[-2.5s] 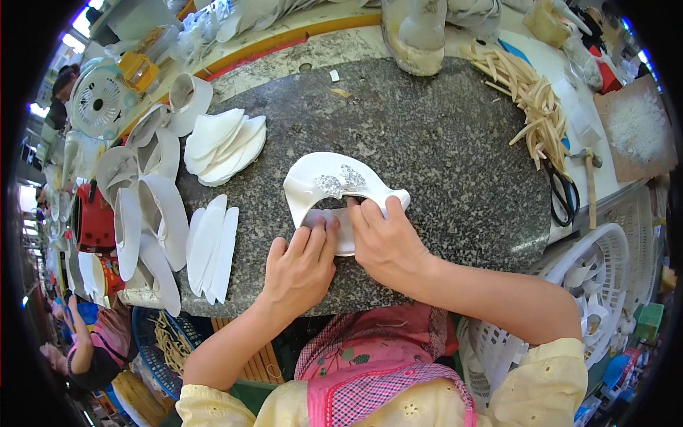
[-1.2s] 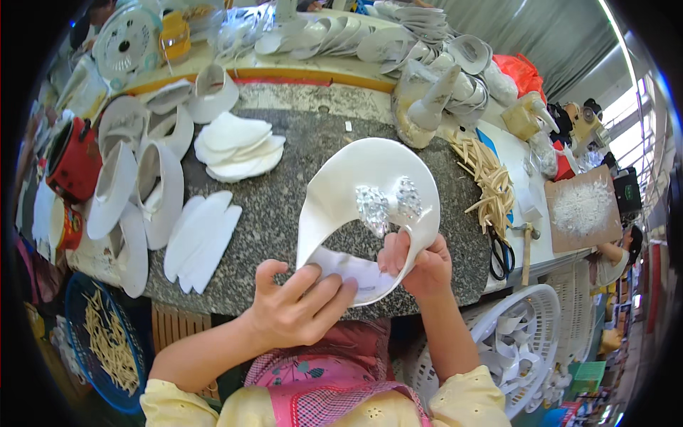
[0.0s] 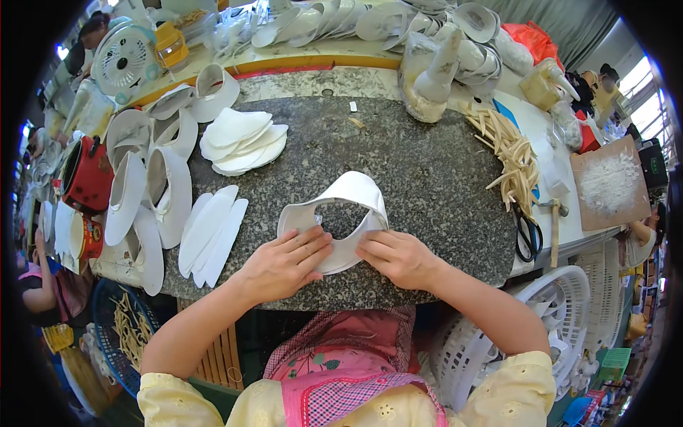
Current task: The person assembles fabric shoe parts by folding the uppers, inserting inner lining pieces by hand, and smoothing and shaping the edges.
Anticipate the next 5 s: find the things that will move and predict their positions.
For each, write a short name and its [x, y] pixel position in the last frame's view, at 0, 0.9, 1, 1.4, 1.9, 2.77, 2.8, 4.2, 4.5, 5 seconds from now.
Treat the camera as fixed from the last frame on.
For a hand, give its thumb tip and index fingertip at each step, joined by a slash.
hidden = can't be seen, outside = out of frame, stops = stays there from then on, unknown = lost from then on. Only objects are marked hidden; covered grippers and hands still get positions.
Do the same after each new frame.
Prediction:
white shoe upper with rhinestone bow: [336, 213] [339, 213] [346, 217] [339, 214] [362, 230] [344, 222] [344, 219] [340, 209] [336, 206] [338, 204]
left hand: [317, 279]/[329, 247] [352, 290]/[354, 252] [349, 296]/[351, 257] [338, 299]/[347, 269] [354, 263]/[343, 247] [324, 261]/[338, 246] [317, 241]/[331, 228] [327, 248]/[324, 240] [320, 240]/[320, 238] [320, 234]/[322, 233]
right hand: [377, 266]/[363, 250] [392, 247]/[384, 231] [399, 244]/[391, 227] [395, 236]/[385, 222] [378, 258]/[385, 247] [391, 239]/[381, 229] [392, 235]/[383, 224] [342, 242]/[345, 230] [341, 253]/[337, 241] [343, 263]/[335, 252]

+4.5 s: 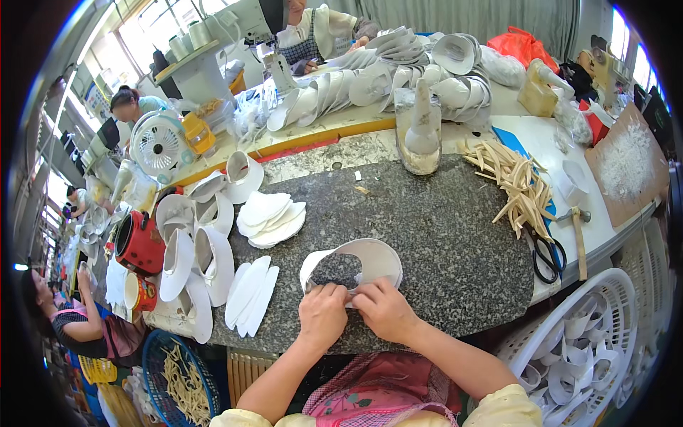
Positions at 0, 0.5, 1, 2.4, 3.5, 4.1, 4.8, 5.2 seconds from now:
white shoe upper with rhinestone bow: [354, 267] [355, 265] [351, 272] [351, 283] [364, 307] hidden hidden hidden
left hand: [344, 297]/[343, 295] [343, 292]/[343, 291] [329, 300]/[332, 290] [329, 332]/[335, 306] [328, 283]/[341, 277] [348, 324]/[353, 319] [187, 259]/[181, 254] [166, 246]/[168, 250]
right hand: [362, 306]/[357, 296] [365, 315]/[356, 306] [362, 317]/[349, 304] [389, 324]/[375, 303] [400, 284]/[391, 289] [496, 340]/[512, 312] [245, 297]/[227, 278] [234, 277]/[223, 266]

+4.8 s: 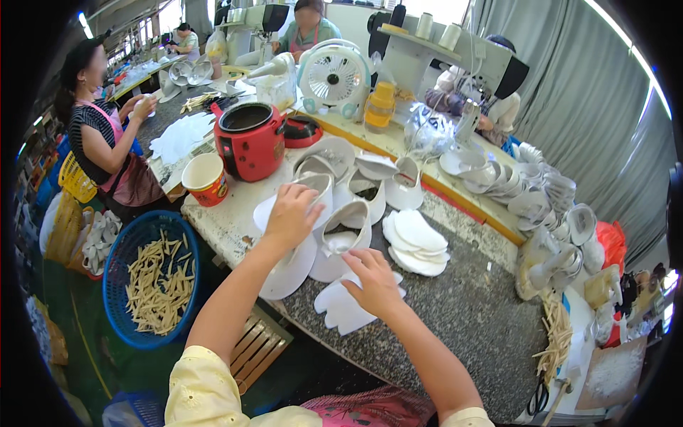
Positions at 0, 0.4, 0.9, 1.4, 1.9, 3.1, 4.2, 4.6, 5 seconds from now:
white shoe upper with loose flap: [344, 237] [340, 226] [353, 230] [410, 294] [446, 335] [423, 353] [428, 350] [425, 351] [438, 356]
white shoe upper: [299, 203] [298, 194] [277, 216] [272, 219] stops
left hand: [316, 207]/[311, 197] [300, 174]/[294, 177] [289, 214]/[281, 209] [327, 228]/[337, 213] [412, 329]/[424, 323] [403, 379]/[417, 372] [410, 381]/[429, 367] [410, 385]/[430, 374] [405, 352]/[423, 348]
right hand: [344, 285]/[345, 258] [336, 256]/[337, 240] [367, 246]/[360, 235] [403, 303]/[401, 297] [465, 355]/[475, 340] [437, 375]/[440, 370] [451, 362]/[470, 344] [447, 361]/[467, 343] [431, 370]/[443, 360]

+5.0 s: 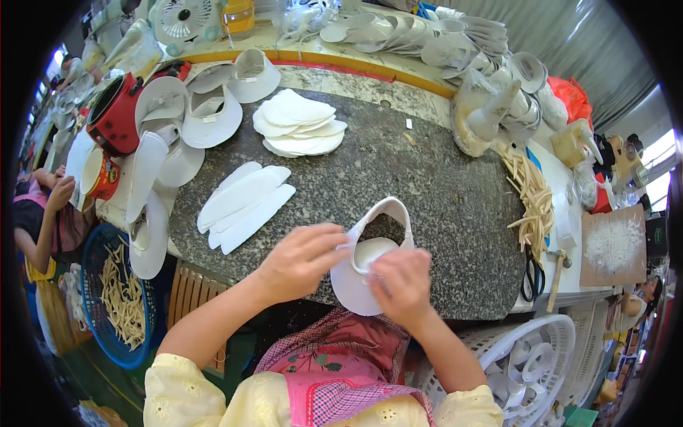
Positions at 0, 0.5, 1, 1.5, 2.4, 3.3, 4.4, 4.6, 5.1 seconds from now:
white shoe upper with loose flap: [371, 256] [394, 216] [391, 225] [391, 225] [391, 225] [390, 219] [407, 194] [425, 256] [406, 279]
white toe lining piece: hidden hidden hidden [316, 104] [390, 286] [385, 259] [406, 227] [417, 297] [403, 324]
left hand: [325, 262]/[344, 252] [321, 191]/[331, 172] [313, 101]/[294, 100] [306, 102]/[305, 101] [369, 277]/[367, 255] [360, 252]/[356, 249] [382, 198]/[377, 148] [385, 262]/[379, 195] [367, 269]/[375, 239]
right hand: [371, 276]/[378, 261] [390, 252]/[391, 230] [358, 141]/[356, 116] [318, 111]/[327, 109] [415, 290]/[417, 288] [409, 255]/[414, 248] [434, 236]/[448, 219] [441, 284]/[429, 237] [430, 321]/[419, 254]

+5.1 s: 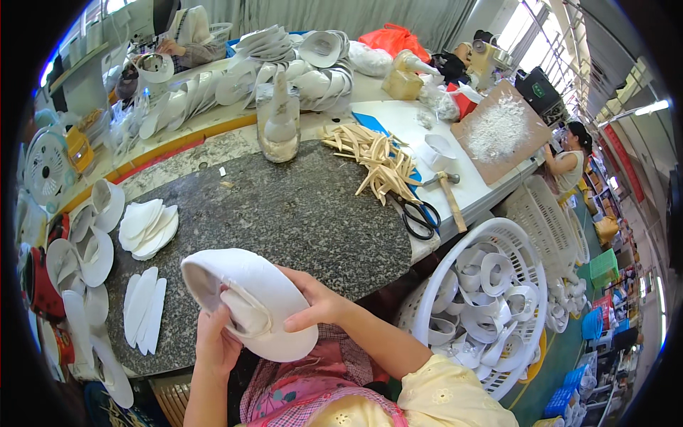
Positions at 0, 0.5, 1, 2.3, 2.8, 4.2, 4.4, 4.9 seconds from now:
white shoe upper with loose flap: [251, 302] [274, 290] [265, 303] [195, 236] [201, 234] [216, 214] stops
white toe lining piece: [283, 337] [290, 338] [277, 347] [206, 288] [206, 279] [219, 239] stops
white shoe upper with beaded trim: [437, 152] [437, 152] [437, 152] [442, 157] [426, 142] [299, 261] [301, 255] [311, 237]
left hand: [221, 310]/[230, 282] [249, 362]/[225, 275] [256, 311]/[226, 272] [158, 240]/[167, 228] [162, 235]/[171, 228] [279, 270]/[300, 266] [288, 279]/[302, 271] [297, 263]/[304, 248]
right hand: [290, 324]/[256, 276] [307, 290]/[282, 256] [299, 304]/[271, 283] [449, 169]/[454, 158] [443, 157]/[443, 145] [316, 281]/[312, 259] [313, 287]/[312, 262] [319, 292]/[313, 272]

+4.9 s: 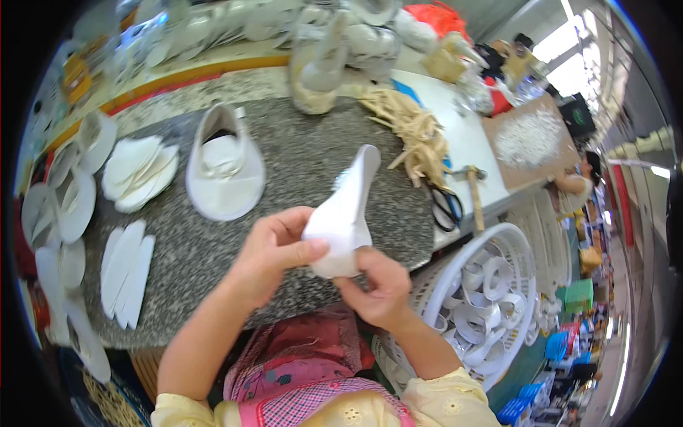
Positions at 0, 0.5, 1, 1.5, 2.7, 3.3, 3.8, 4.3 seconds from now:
white shoe upper with beaded trim: [344, 217] [325, 211] [346, 223] [334, 238] [291, 181] [324, 188] [327, 212] [364, 222]
wooden-handled hammer: [474, 194] [469, 187] [498, 213] [358, 273] [461, 197] [490, 192] stops
left hand: [328, 247]/[333, 228] [286, 265]/[288, 254] [296, 272]/[302, 256] [289, 267]/[293, 254] [261, 190]/[274, 183] [296, 175]/[312, 160] [329, 228]/[325, 210] [320, 235]/[325, 210]
right hand: [339, 278]/[338, 256] [468, 196]/[477, 193] [476, 233]/[473, 231] [353, 277]/[362, 267] [450, 214]/[459, 214] [416, 190]/[411, 180] [349, 230]/[336, 218] [388, 252]/[382, 242]

